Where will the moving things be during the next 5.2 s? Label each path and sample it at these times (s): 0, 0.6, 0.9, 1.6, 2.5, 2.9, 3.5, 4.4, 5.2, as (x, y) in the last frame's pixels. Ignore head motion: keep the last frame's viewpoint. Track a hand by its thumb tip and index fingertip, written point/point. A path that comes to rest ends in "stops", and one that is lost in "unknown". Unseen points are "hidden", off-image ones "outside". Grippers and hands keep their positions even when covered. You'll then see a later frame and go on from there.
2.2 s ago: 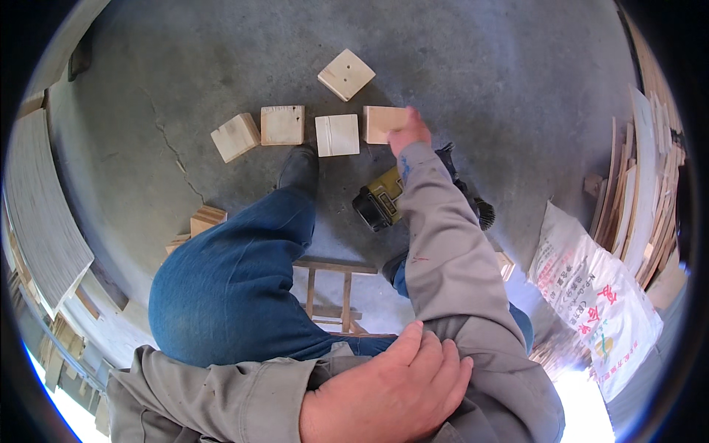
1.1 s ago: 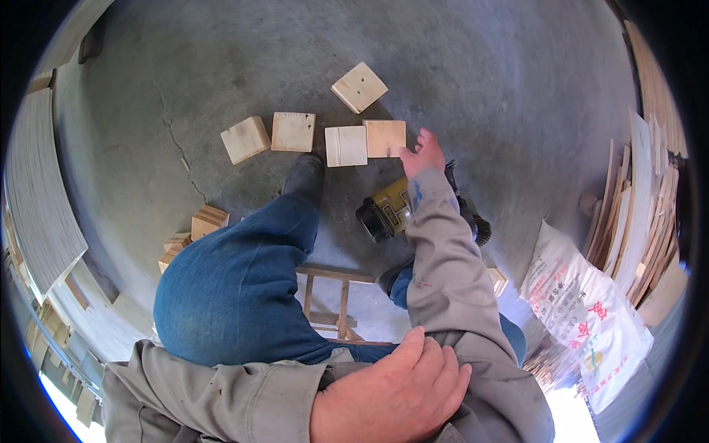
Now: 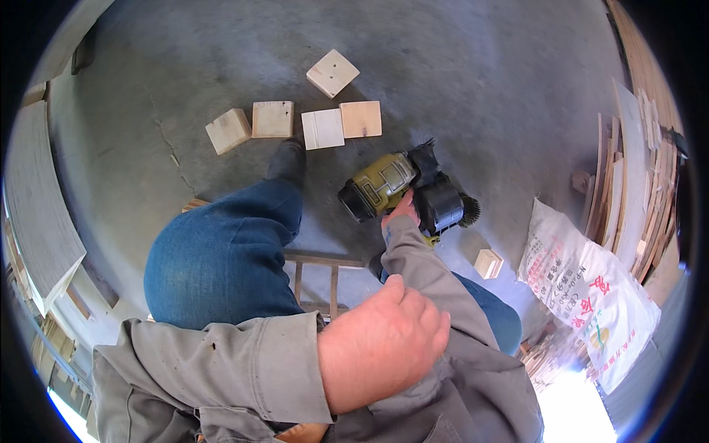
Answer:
yellow and black nail gun: (400, 187) (429, 183) (423, 179) (423, 171) (376, 140) (399, 138) (399, 169) (307, 70) (327, 58)
left hand: (413, 347)/(434, 315) (426, 341)/(443, 312) (424, 344)/(444, 314) (429, 347)/(427, 330) (420, 355)/(432, 331) (417, 347)/(429, 325) (426, 344)/(432, 324) (431, 369)/(450, 336) (429, 371)/(448, 339)
right hand: (384, 217)/(413, 189) (415, 196)/(442, 169) (416, 184)/(437, 157) (420, 171)/(432, 144) (404, 168)/(407, 147) (431, 175)/(430, 154) (420, 207)/(425, 161) (388, 118)/(392, 83) (410, 112)/(415, 112)

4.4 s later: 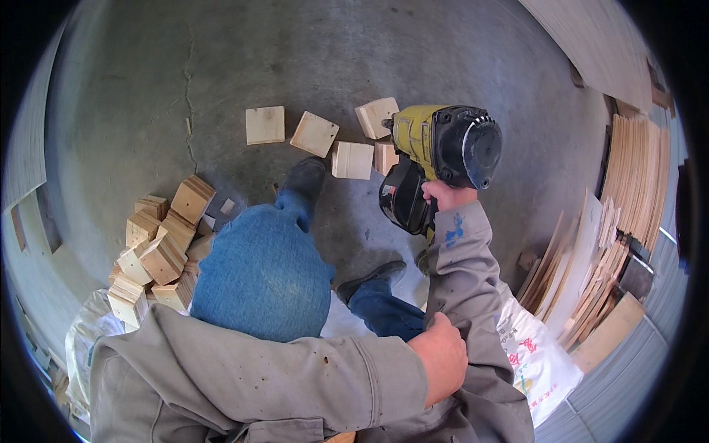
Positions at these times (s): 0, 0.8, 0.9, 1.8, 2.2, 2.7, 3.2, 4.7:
yellow and black nail gun: (438, 153) (460, 157) (459, 174) (415, 211) (412, 203) (427, 208) (409, 231) (352, 157)
left hand: (435, 379)/(445, 358) (434, 380)/(444, 359) (432, 384)/(444, 363) (438, 374)/(441, 359) (433, 382)/(438, 365) (432, 380)/(440, 365) (430, 391)/(441, 365) (448, 380)/(459, 356)
right hand: (427, 185)/(437, 156) (445, 187)/(447, 188) (444, 208)/(449, 193) (399, 247)/(414, 210) (393, 239)/(407, 200) (414, 235)/(419, 209) (398, 247)/(406, 219) (342, 199)/(358, 161)

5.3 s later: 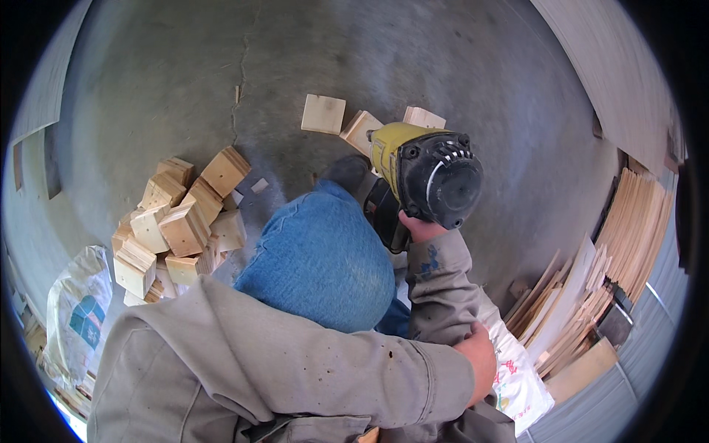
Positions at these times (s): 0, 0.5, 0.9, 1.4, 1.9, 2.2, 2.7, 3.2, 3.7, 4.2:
yellow and black nail gun: (421, 175) (439, 184) (430, 214) (405, 178) (370, 143) (372, 132) (432, 232) (418, 241) (416, 246) (421, 257)
left hand: (461, 390)/(470, 372) (467, 391)/(474, 373) (459, 392)/(469, 375) (463, 389)/(468, 373) (464, 388)/(469, 371) (470, 384)/(479, 366) (463, 386)/(474, 370) (455, 376)/(463, 360) (454, 355)/(455, 346) (446, 321)/(448, 315)
right hand: (393, 217)/(406, 181) (411, 226)/(426, 188) (416, 238)/(422, 210) (380, 227)/(389, 190) (355, 194)/(361, 155) (355, 178)/(366, 139) (445, 231)/(438, 219) (409, 264)/(415, 246) (408, 262)/(410, 252) (413, 273)/(417, 261)

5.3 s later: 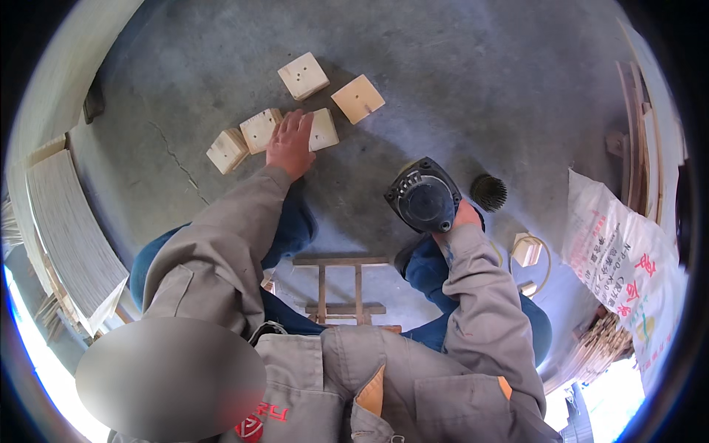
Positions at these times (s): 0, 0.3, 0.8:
pale wooden block: (320, 130) (330, 136) (355, 157)
left hand: (310, 152)/(310, 114) (321, 152)/(317, 121) (338, 146)/(346, 151)

